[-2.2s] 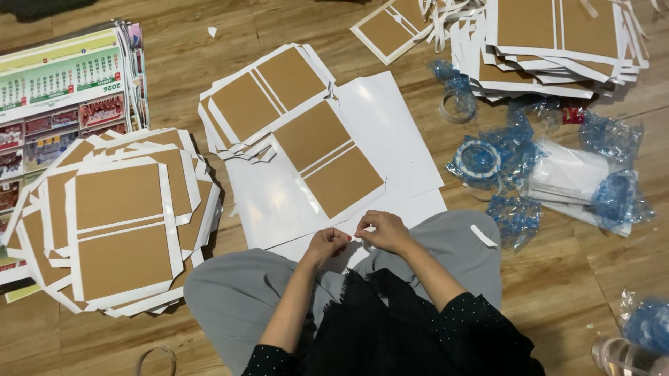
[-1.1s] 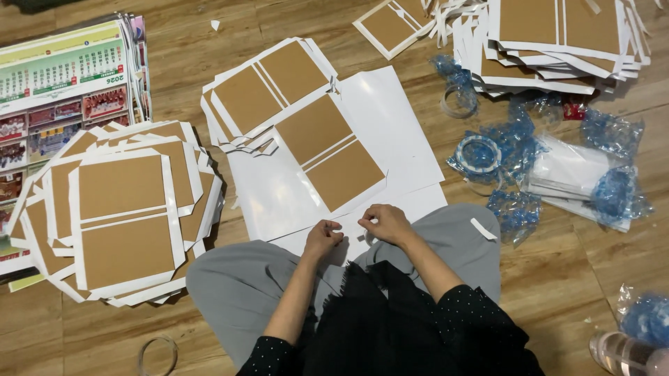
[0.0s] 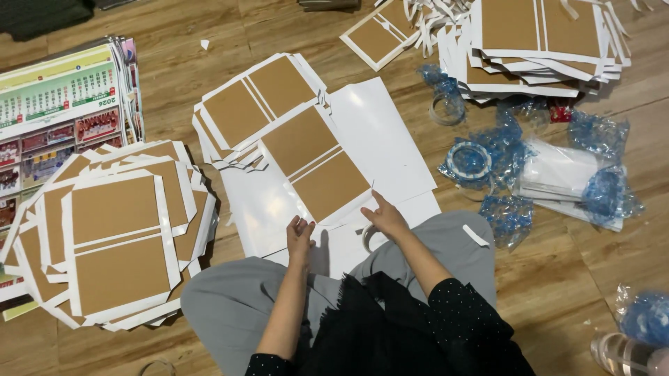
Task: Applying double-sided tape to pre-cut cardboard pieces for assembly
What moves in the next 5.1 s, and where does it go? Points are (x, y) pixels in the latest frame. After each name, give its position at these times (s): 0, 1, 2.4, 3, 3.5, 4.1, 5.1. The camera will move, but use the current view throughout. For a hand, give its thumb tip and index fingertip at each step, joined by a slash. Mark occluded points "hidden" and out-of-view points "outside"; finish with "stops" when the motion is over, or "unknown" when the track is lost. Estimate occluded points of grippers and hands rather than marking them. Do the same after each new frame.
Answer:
white double-sided tape roll: (375, 238) (365, 243) (397, 214) (359, 229) (359, 227) (365, 228) (370, 239)
left hand: (314, 223)/(298, 219) (349, 239)/(345, 238) (331, 231)/(333, 227) (323, 224)/(322, 217) (321, 225)/(323, 219) (319, 225)/(322, 218) (345, 230)/(339, 222)
right hand: (362, 211)/(373, 195) (353, 232)/(354, 229) (385, 182)/(381, 181) (334, 219)/(338, 215) (338, 213)/(339, 212) (339, 212)/(339, 210) (358, 206)/(355, 207)

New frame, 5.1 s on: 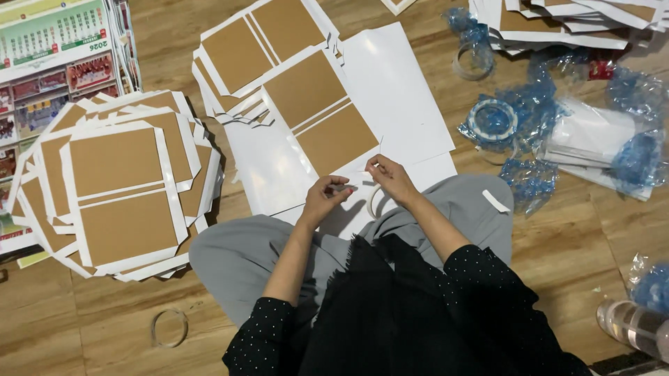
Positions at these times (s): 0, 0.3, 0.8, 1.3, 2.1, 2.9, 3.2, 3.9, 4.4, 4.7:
left hand: (354, 191)/(347, 183) (348, 188)/(345, 189) (345, 189)/(344, 191) (328, 188)/(328, 188) (354, 196)/(346, 192) (351, 193)/(347, 197) stops
right hand: (369, 166)/(365, 168) (361, 168)/(352, 168) (358, 184)/(361, 183) (361, 186)/(364, 184) (362, 186)/(363, 186) (357, 191)/(361, 190) stops

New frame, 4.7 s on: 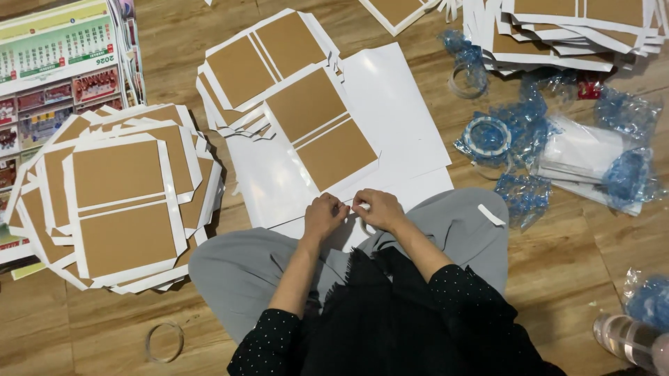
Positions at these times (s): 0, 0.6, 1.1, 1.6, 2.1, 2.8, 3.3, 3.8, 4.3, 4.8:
white double-sided tape roll: (371, 223) (370, 223) (609, 151) outside (370, 195) (368, 198) (368, 200) (368, 201) (367, 199) (387, 179)
left hand: (348, 206)/(341, 210) (346, 207)/(341, 210) (328, 189)/(318, 173) (330, 185)/(321, 172) (319, 193)/(319, 187) (325, 192)/(328, 186) (327, 193)/(328, 186) (333, 192)/(328, 185) (335, 191)/(327, 186) (331, 191)/(323, 178)
right hand: (353, 208)/(356, 205) (354, 208)/(356, 206) (660, 124)/(644, 133) outside/(655, 148) (334, 183)/(344, 182) (342, 182)/(346, 184) (345, 183)/(347, 184) (346, 183)/(348, 184) (345, 182)/(349, 184) (363, 170)/(368, 168)

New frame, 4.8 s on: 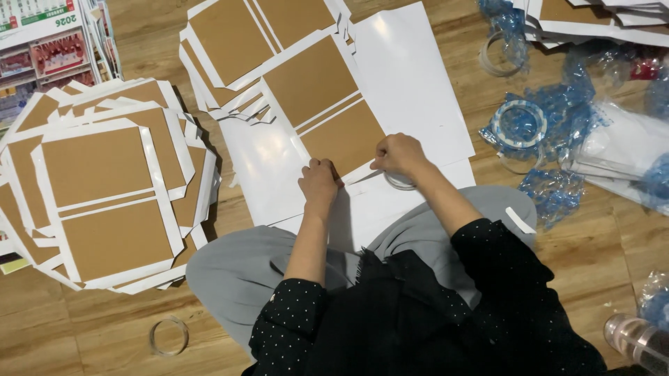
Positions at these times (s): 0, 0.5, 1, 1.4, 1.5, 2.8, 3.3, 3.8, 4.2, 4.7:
white double-sided tape roll: (401, 175) (414, 169) (414, 172) (414, 174) (414, 173) (428, 166) (412, 175) (401, 182) (406, 189) (404, 204)
left hand: (337, 184)/(329, 169) (341, 184)/(332, 177) (340, 185)/(331, 175) (340, 184)/(332, 178) (340, 184)/(332, 178) (352, 179)/(356, 162) (363, 185)/(369, 167) (370, 177)/(378, 158) (370, 182)/(380, 160) (302, 168)/(289, 161)
right hand: (374, 165)/(380, 162) (388, 160)/(391, 156) (391, 158)/(392, 156) (396, 156)/(396, 155) (395, 155)/(395, 154) (397, 154)/(398, 152) (395, 150)/(398, 152) (389, 154)/(396, 155) (413, 146)/(410, 151) (396, 155)/(404, 150)

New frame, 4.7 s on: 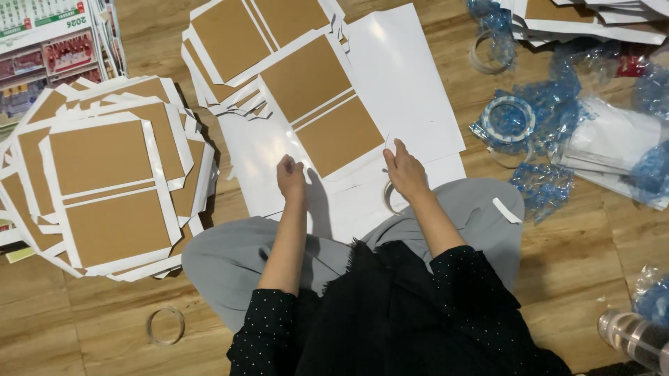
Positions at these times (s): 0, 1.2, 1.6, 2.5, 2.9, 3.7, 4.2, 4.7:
white double-sided tape roll: (396, 196) (399, 200) (397, 201) (371, 201) (362, 196) (345, 197) stops
brown two-panel cardboard piece with white flaps: (324, 109) (363, 102) (349, 121) (344, 124) stops
left hand: (299, 163)/(286, 156) (305, 97)/(306, 58) (316, 189)/(322, 164) (342, 193)/(339, 197) (298, 175)/(299, 171) (309, 185)/(307, 179) (310, 187)/(307, 178) (315, 184)/(306, 175)
right hand: (388, 148)/(397, 144) (374, 173)/(380, 176) (379, 169)/(384, 158) (346, 191)/(352, 186) (338, 180)/(341, 177) (324, 179)/(324, 182) stops

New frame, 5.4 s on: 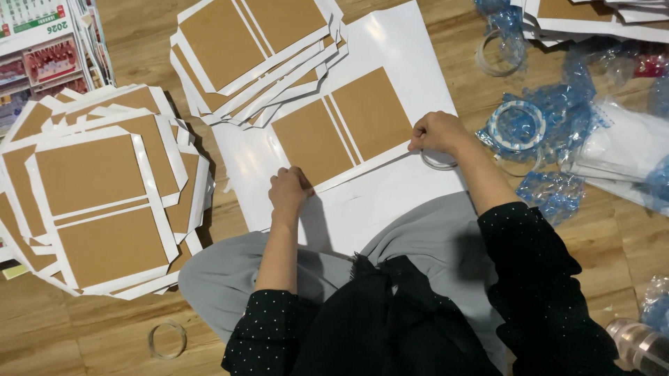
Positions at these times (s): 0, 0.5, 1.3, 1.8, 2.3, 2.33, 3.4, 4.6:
white double-sided tape roll: (439, 156) (440, 158) (436, 160) (431, 156) (430, 160) (430, 158) (421, 173) (426, 196)
brown two-panel cardboard piece with white flaps: (343, 129) (343, 129) (343, 129) (343, 129) (343, 129) (343, 129) (343, 129) (346, 144)
left hand: (312, 192)/(301, 183) (311, 192)/(301, 183) (311, 193)/(299, 183) (375, 188)/(377, 166) (340, 198)/(335, 191) (349, 193)/(347, 183) (389, 162)/(402, 145) (310, 176)/(291, 173)
right hand: (409, 148)/(416, 145) (418, 142)/(419, 143) (418, 136)/(421, 139) (414, 131)/(421, 134) (417, 135)/(420, 136) (416, 135)/(420, 137) (429, 143)/(430, 143) (394, 159)/(419, 150)

